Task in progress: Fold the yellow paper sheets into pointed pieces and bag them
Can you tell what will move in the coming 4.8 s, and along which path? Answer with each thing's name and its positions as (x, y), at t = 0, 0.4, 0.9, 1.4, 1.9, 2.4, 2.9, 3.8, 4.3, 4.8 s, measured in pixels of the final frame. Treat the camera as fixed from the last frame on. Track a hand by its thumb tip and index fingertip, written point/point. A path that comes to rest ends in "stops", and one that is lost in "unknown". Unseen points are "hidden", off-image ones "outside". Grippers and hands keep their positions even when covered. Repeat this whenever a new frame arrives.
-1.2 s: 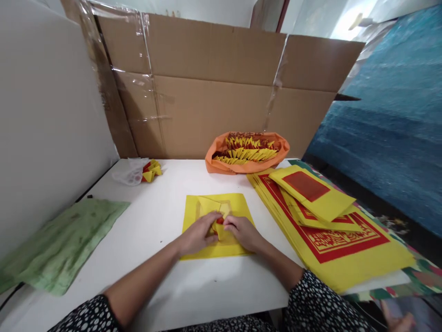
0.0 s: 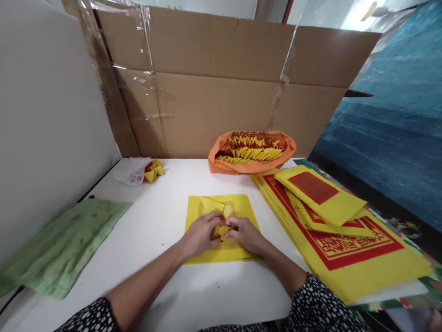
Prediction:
left hand: (219, 239)/(226, 226) (218, 220)/(212, 226) (217, 221)/(212, 226) (216, 224)/(215, 223) (208, 217)/(211, 201) (210, 219)/(201, 201) (216, 225)/(218, 223) (211, 214)/(206, 217) (208, 212)/(205, 216) (213, 218)/(206, 217)
right hand: (225, 234)/(229, 233) (223, 230)/(224, 222) (216, 266)/(218, 234) (216, 264)/(217, 236) (222, 243)/(222, 222) (219, 233)/(223, 211) (213, 230)/(220, 206) (219, 207)/(223, 209) (220, 207)/(224, 210) (213, 212)/(221, 203)

